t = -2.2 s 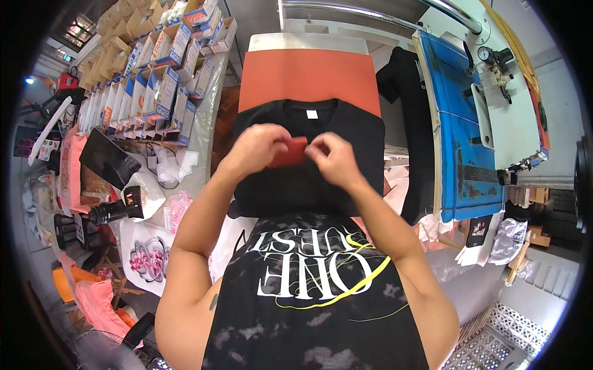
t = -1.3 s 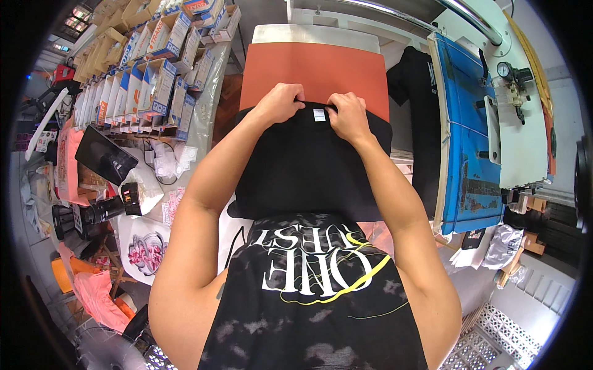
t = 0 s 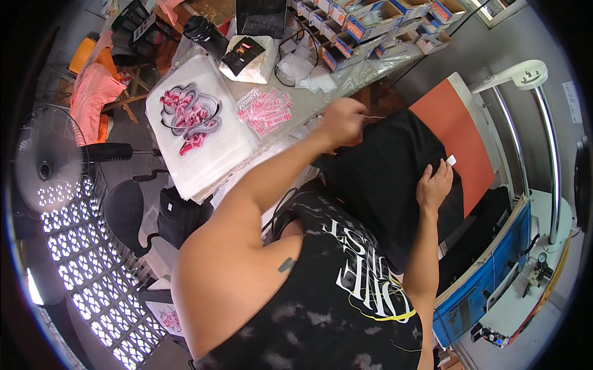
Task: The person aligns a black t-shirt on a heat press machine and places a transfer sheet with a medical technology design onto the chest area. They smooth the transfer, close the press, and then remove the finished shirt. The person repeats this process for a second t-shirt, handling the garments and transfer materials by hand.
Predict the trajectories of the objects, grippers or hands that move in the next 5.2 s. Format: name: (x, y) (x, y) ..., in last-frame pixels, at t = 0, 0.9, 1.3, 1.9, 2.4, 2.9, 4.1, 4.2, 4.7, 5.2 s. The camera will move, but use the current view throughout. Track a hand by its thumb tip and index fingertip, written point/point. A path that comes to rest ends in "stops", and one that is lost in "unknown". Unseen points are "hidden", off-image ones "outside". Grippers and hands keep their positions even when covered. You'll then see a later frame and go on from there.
grey neck label transfer: hidden hidden hidden (291, 54) (287, 56) hidden (442, 172) stops
left hand: (361, 117)/(363, 111) (310, 71)/(304, 58) (310, 70)/(304, 62) (290, 54)/(289, 52) (285, 59)/(284, 58) (289, 71)/(291, 71) (418, 170)/(422, 163) (415, 170)/(420, 164) (415, 172)/(429, 168) (415, 172)/(429, 169)

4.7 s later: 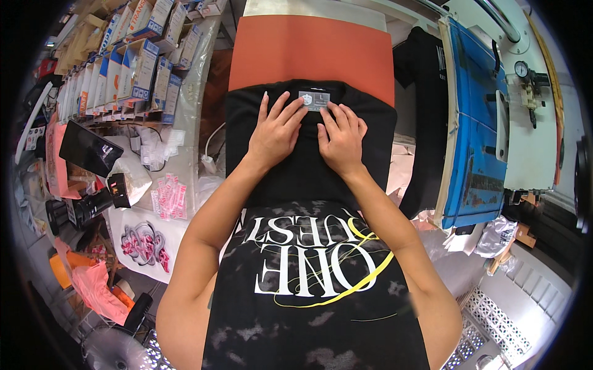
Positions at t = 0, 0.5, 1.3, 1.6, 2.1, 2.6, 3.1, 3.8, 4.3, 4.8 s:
heat press head with blue platen: (486, 125) (486, 125) (489, 127) (490, 125) (459, 115) (370, 119) (355, 104) (355, 104) (355, 104) hidden
black t-shirt with Medical Technology print: (428, 116) (428, 116) (428, 116) (428, 116) (428, 116) (428, 116) (428, 116) (448, 139) (502, 171) outside
left hand: (298, 126)/(305, 110) (297, 126)/(305, 111) (293, 115)/(296, 105) (293, 112)/(296, 104) (276, 122)/(273, 108) (205, 210)/(202, 203) (268, 246)/(268, 238) (405, 204)/(405, 197) (453, 288)/(458, 279) outside
right hand: (321, 127)/(323, 110) (320, 127)/(323, 110) (507, 179)/(508, 185) (502, 171)/(508, 180) (465, 172)/(482, 174) (379, 183)/(475, 181) (408, 192)/(458, 181) (472, 194)/(468, 193) (544, 192)/(544, 176) outside

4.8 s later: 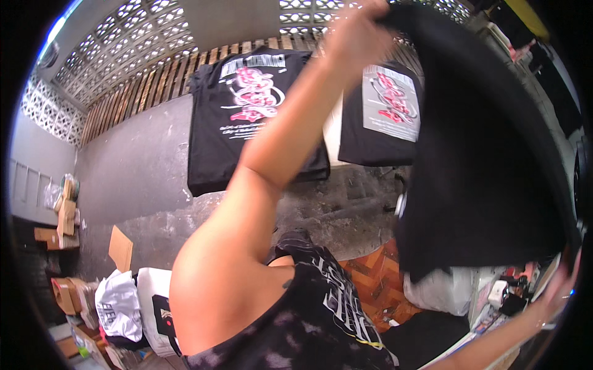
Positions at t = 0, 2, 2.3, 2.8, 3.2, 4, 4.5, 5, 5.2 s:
black t-shirt with Medical Technology print: (486, 153) (261, 122) (258, 113) (261, 117) (261, 117) (261, 117) hidden hidden hidden
left hand: (398, 29)/(400, 31) (216, 64)/(213, 64) (218, 71)/(215, 68) (247, 79)/(242, 71) (351, 232)/(355, 233) (374, 251)/(372, 247) (406, 239)/(402, 238) (419, 252)/(413, 251) (423, 268)/(418, 267)
right hand: (575, 214)/(577, 204) (347, 246)/(347, 246) (343, 211)/(344, 211) (351, 237)/(353, 237) (351, 248)/(351, 247) (336, 303)/(331, 302) (460, 327)/(461, 328) (471, 369)/outside (471, 368)/outside

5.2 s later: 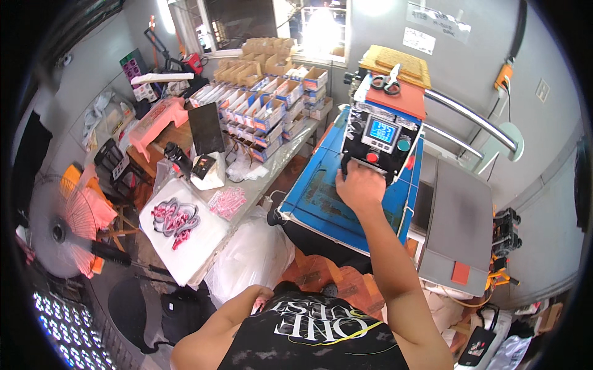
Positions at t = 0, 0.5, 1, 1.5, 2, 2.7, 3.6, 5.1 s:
plain black t-shirt: (320, 246) (320, 246) (320, 246) (321, 196) (351, 216) (365, 211) (342, 197) (354, 180)
grey neck label transfer: hidden hidden hidden (355, 173) (355, 173) (355, 173) (357, 172) (377, 132)
heat press head with blue platen: (366, 157) (373, 158) (378, 162) (412, 177) (462, 203) (476, 212) (479, 204) (479, 204)
left hand: (272, 308)/(273, 305) (266, 287)/(269, 286) (264, 275)/(268, 275) (311, 173)/(313, 169) (347, 167)/(349, 164) (409, 164)/(411, 165) (303, 147)/(301, 146) (323, 109)/(322, 110)
right hand: (341, 173)/(354, 172) (342, 177)/(353, 176) (350, 176)/(362, 186) (410, 201)/(423, 215) (472, 221)/(479, 226) (489, 235)/(497, 238) (415, 193)/(415, 198) (431, 151)/(429, 153)

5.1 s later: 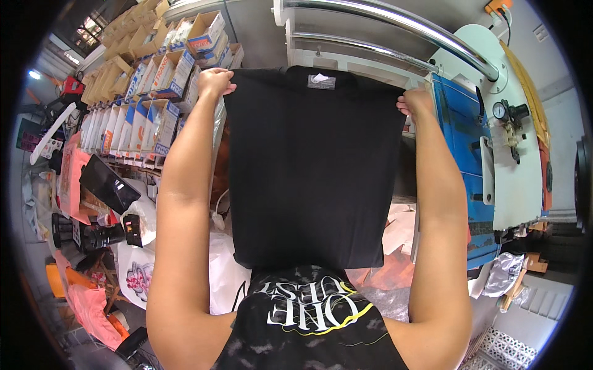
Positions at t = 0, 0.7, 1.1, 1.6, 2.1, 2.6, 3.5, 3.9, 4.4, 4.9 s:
plain black t-shirt: (310, 171) (311, 167) (311, 170) (301, 182) (304, 188) (314, 184) (304, 162) (304, 165) (309, 166) (309, 167)
left hand: (229, 73)/(228, 74) (298, 98)/(299, 87) (274, 172)/(273, 148) (213, 229)/(215, 229) (213, 230)/(220, 226) (226, 229)/(233, 227) (223, 106)/(235, 107) (224, 108)/(231, 108) (237, 111)/(239, 113) (242, 209)/(246, 209)
right hand: (405, 91)/(402, 93) (330, 104)/(339, 91) (355, 181)/(369, 159) (394, 233)/(388, 230) (396, 234)/(388, 230) (388, 235)/(380, 232) (405, 130)/(399, 129) (401, 133)/(396, 133) (402, 137)/(403, 144) (387, 215)/(373, 215)

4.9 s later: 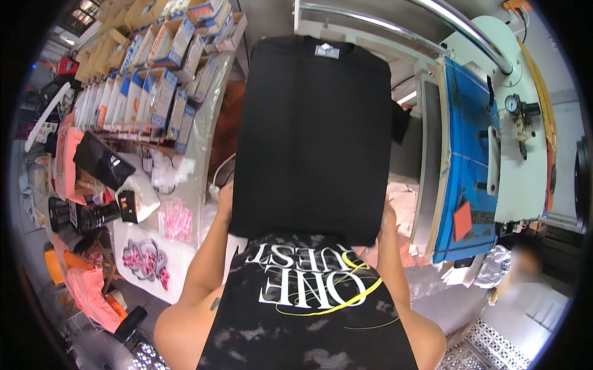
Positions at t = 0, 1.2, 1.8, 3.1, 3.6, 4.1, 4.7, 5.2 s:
small pink logo transfer: hidden hidden (197, 182) (359, 112) (362, 111) (362, 106) stops
left hand: (241, 180)/(246, 180) (177, 207)/(165, 202) (197, 188)/(198, 185) (343, 74)/(355, 67) (342, 122)/(348, 110) (346, 127)/(349, 109) (346, 121)/(347, 104) (346, 121)/(347, 104)
right hand: (388, 196)/(375, 194) (375, 194)/(375, 191) (341, 202)/(341, 199) (372, 110)/(375, 105) (369, 131)/(386, 114) (361, 132)/(376, 114) (360, 126)/(374, 109) (360, 126)/(375, 109)

